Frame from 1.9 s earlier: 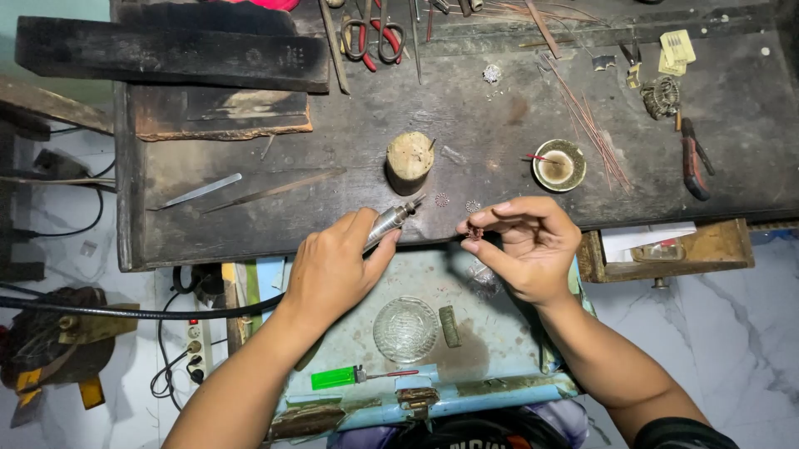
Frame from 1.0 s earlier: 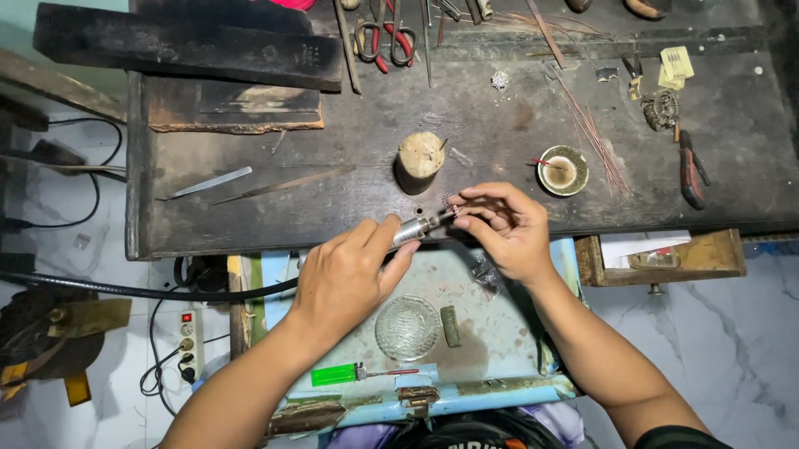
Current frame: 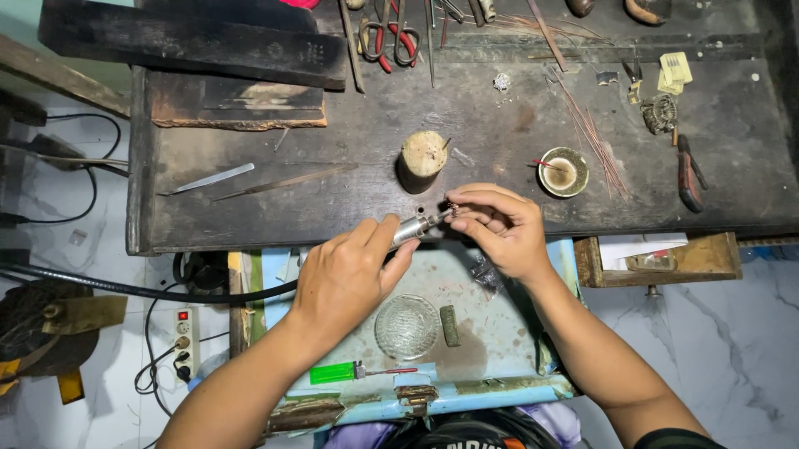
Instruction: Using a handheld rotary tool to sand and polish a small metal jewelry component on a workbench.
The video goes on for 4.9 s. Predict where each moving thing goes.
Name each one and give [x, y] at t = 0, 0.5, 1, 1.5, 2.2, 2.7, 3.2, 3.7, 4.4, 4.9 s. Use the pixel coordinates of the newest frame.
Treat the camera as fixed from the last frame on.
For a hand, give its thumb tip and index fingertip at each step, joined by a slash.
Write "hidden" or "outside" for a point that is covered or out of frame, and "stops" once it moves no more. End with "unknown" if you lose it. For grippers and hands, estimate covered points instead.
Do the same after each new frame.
right hand: [452, 219]/[455, 197] [451, 221]/[452, 207] [452, 220]/[452, 202] [448, 223]/[448, 207] [447, 220]/[446, 211] [451, 221]/[451, 201] [450, 223]/[450, 207] [451, 221]/[449, 203] [453, 217]/[451, 198] [449, 223]/[448, 207]

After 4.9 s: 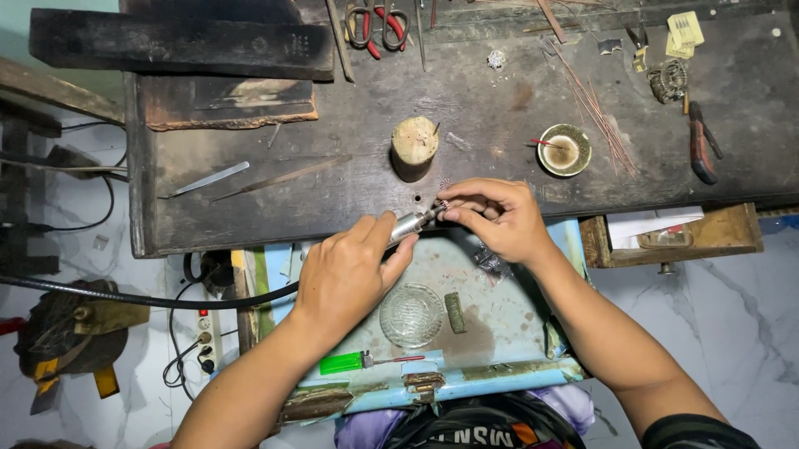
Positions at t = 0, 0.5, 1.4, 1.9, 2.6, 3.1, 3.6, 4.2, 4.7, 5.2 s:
silver rotary tool handpiece: [403, 226] [404, 227] [403, 227] [391, 212] [403, 220] stops
small metal jewelry piece: [443, 206] [443, 206] [447, 206] [457, 190] [454, 192] [450, 198] stops
left hand: [414, 243]/[393, 222] [415, 244]/[393, 221] [411, 245]/[390, 223] [403, 229]/[382, 214] [414, 232]/[397, 224] [419, 235]/[399, 229] stops
right hand: [446, 210]/[444, 194] [447, 211]/[445, 197] [447, 209]/[445, 195] [455, 198]/[459, 165] [453, 198]/[460, 192] [449, 203]/[455, 198] stops

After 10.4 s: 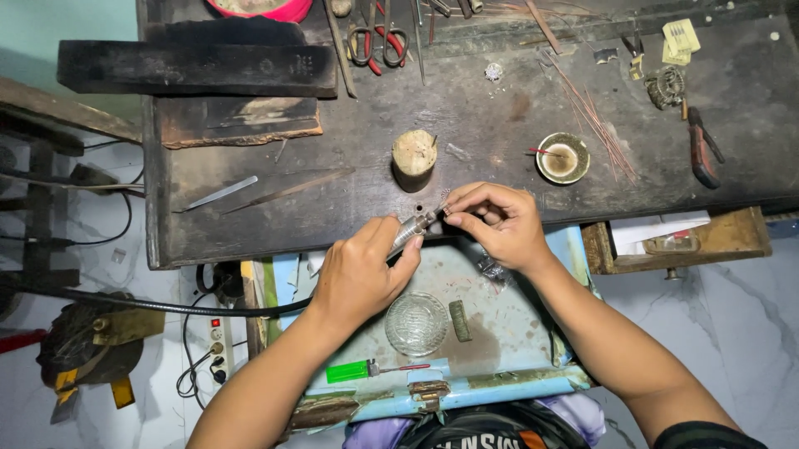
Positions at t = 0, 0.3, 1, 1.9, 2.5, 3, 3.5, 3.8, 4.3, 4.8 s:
silver rotary tool handpiece: [407, 231] [390, 220] [397, 222] stops
small metal jewelry piece: [446, 211] [432, 198] [437, 199] [436, 203] stops
left hand: [417, 241]/[397, 243] [399, 229]/[383, 236] [410, 233]/[387, 237] [413, 234]/[387, 241] stops
right hand: [448, 216]/[454, 211] [434, 203]/[438, 196] [439, 203]/[443, 197] [440, 207]/[443, 203] stops

